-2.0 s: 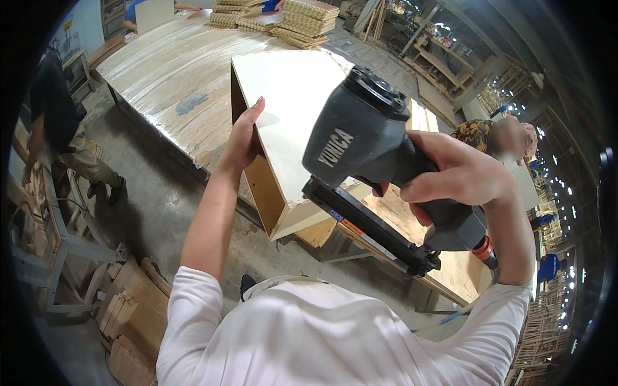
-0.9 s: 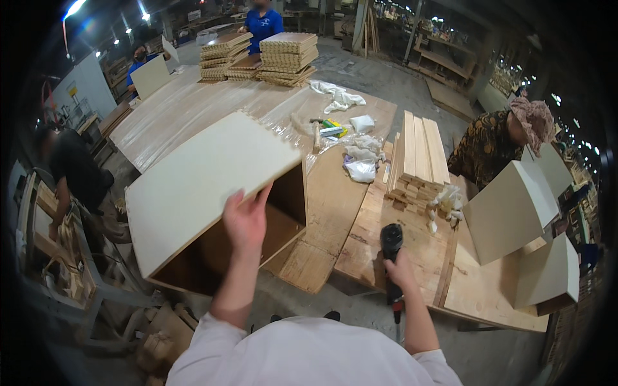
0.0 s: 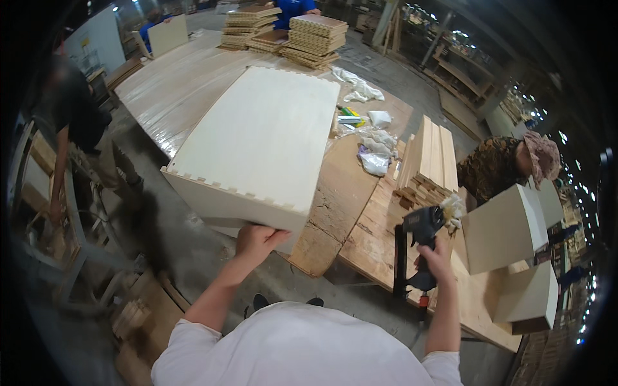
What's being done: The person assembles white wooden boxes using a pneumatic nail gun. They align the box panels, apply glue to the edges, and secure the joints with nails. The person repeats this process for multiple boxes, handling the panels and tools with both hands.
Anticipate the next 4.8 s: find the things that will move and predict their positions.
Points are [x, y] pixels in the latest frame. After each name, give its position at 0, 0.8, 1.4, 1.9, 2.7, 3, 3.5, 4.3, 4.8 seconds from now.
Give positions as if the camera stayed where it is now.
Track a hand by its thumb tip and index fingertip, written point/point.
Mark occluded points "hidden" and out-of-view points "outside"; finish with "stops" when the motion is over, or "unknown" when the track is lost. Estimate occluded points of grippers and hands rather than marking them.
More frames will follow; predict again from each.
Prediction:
gray pneumatic nail gun: [418, 249] [441, 183] [414, 178] [380, 174] [297, 166] [325, 165] [431, 247] [409, 259] [409, 259]
white wooden box: [256, 154] [310, 156] [301, 155] [303, 155] [284, 153] [289, 152] [314, 151] [312, 157] [282, 166]
left hand: [289, 233]/[281, 232] [250, 230]/[237, 219] [258, 221]/[246, 219] [260, 221]/[248, 219] [265, 221]/[250, 219] [264, 221]/[250, 219] [300, 239]/[284, 238] [235, 128]/[245, 128] [182, 164]/[179, 169]
right hand: [421, 247]/[425, 240] [446, 169]/[441, 162] [424, 171]/[417, 157] [386, 166]/[383, 159] [304, 160]/[314, 160] [340, 167]/[342, 157] [431, 243]/[434, 235] [371, 221]/[377, 215] [362, 181]/[346, 178]

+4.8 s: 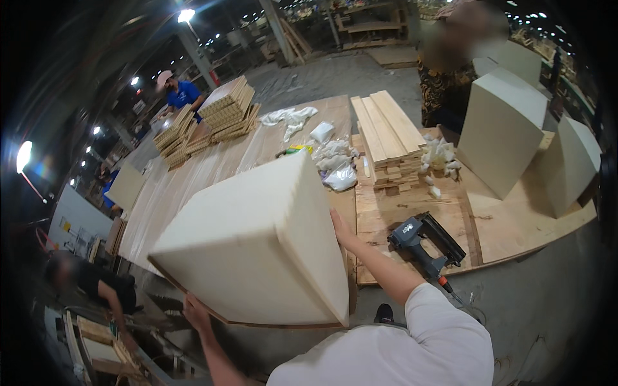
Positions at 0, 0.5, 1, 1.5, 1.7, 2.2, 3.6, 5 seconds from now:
white wooden box: [256, 246] [268, 195] [267, 209] [267, 224] [270, 222] [277, 216] [275, 227] [266, 233]
white plastic glue bag: [340, 178] [350, 160] [352, 173] [396, 188] [366, 188] [227, 282] [345, 177] [346, 171]
left hand: [186, 292]/[190, 295] [199, 246]/[197, 255] [259, 255]/[248, 250] [269, 278]/[258, 274] [267, 292]/[251, 283] [255, 295]/[216, 282] [241, 298]/[211, 286] [229, 317]/[207, 302]
right hand: [330, 209]/[319, 213] [349, 167]/[357, 168] [346, 177]/[349, 175] [405, 190]/[398, 174] [376, 182]/[358, 168] [225, 285]/[222, 269] [332, 177]/[338, 163] [382, 153]/[387, 144]

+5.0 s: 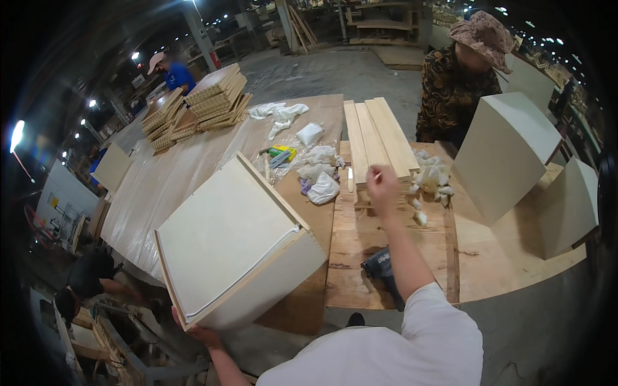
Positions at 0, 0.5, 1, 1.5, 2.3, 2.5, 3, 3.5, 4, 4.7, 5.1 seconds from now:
gray pneumatic nail gun: [381, 268] [381, 268] [381, 268] [381, 268] [381, 268] [381, 268] [381, 268] [381, 268] [381, 268] [401, 269] [398, 258]
white wooden box: [237, 241] [238, 238] [237, 236] [237, 236] [237, 236] [237, 236] [237, 236] [237, 236] [237, 236] [224, 246] [222, 243]
flat wooden strip: hidden [384, 132] [243, 171] [221, 260] [232, 273] [225, 278] [214, 291] [217, 290] [212, 291] [213, 294] [217, 291]
left hand: [191, 325]/[174, 305] [188, 318]/[170, 304] [229, 284]/[201, 262] [236, 262]/[220, 250] [253, 277]/[228, 256] [244, 289]/[221, 262] [220, 306]/[207, 279] [219, 305]/[205, 279] [219, 305]/[205, 282] [240, 279]/[236, 274] [228, 277]/[231, 276]
right hand: [368, 173]/[375, 164] [399, 151]/[393, 141] [315, 220]/[307, 187] [280, 237]/[257, 219] [283, 243]/[266, 232] [273, 256]/[258, 246] [223, 262]/[209, 230] [244, 257]/[246, 229] [225, 258]/[223, 223] [391, 286]/[401, 258] [397, 275]/[396, 257]

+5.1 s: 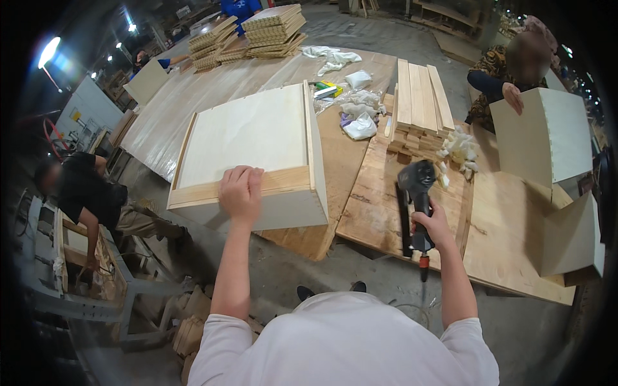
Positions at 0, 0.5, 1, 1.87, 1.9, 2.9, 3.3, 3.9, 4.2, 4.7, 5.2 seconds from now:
gray pneumatic nail gun: [416, 203] [366, 197] [365, 197] [376, 185] [376, 185] [336, 200] [334, 200] [313, 211] [306, 211] [317, 208] [291, 229]
white wooden box: [251, 154] [258, 147] [262, 149] [267, 141] [267, 141] [271, 144] [273, 145] [278, 142] [279, 140] [283, 136] [279, 134]
flat wooden strip: [241, 185] [242, 184] [242, 185] [276, 158] [276, 157] [277, 152] [279, 151] [281, 145] [283, 144] [293, 135] [294, 136]
left hand: [257, 171]/[258, 174] [246, 171]/[250, 173] [248, 174]/[249, 174] [312, 147]/[297, 132] [312, 147]/[297, 132] [260, 172]/[244, 161] [261, 172]/[244, 161] [239, 193]/[236, 176] [239, 192]/[238, 176] [262, 186]/[252, 160] [249, 195]/[241, 167]
right hand: [413, 217]/[415, 202] [386, 192]/[352, 201] [386, 190]/[349, 203] [385, 196]/[358, 185] [382, 196]/[358, 186] [354, 208]/[330, 189] [350, 209]/[326, 192] [337, 218]/[307, 200] [328, 220]/[301, 202] [338, 215]/[311, 197] [311, 241]/[287, 239]

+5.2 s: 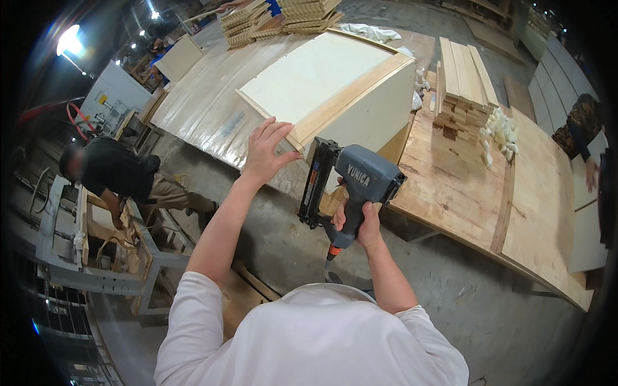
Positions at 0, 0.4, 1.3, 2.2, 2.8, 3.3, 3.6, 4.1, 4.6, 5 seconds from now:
gray pneumatic nail gun: [349, 188] [346, 190] [367, 226] [435, 195] [440, 182] [451, 185] stops
white wooden box: [328, 98] [328, 99] [294, 125] [280, 122] [274, 130] [265, 184] [286, 160] [532, 197] [561, 224] [573, 200]
flat wooden strip: [348, 96] [346, 96] [334, 101] [317, 104] [312, 111] [285, 211] [316, 200] [531, 288] [589, 226] [596, 233]
left hand: [299, 156]/[291, 126] [300, 156]/[293, 127] [302, 165]/[287, 155] [236, 152]/[217, 147] [245, 161]/[226, 169] [219, 240]/[230, 227] [212, 216]/[219, 202] [466, 153]/[473, 109] [511, 184]/[506, 185] [400, 202]/[390, 214]
right hand: [369, 201]/[340, 201] [358, 207]/[335, 192] [348, 246]/[348, 242] [425, 206]/[443, 182] [412, 171]/[420, 156] [350, 175]/[332, 177] [383, 185]/[361, 174] [505, 283]/[503, 250] [544, 276]/[543, 257] [566, 224]/[573, 228]

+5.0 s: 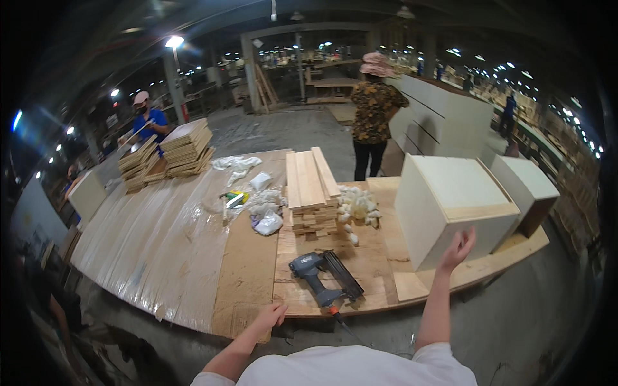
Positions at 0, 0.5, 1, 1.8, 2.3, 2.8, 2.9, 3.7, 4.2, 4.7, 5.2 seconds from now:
right hand: [458, 235]/[470, 229] [327, 285]/[333, 268] [323, 280]/[326, 262] stops

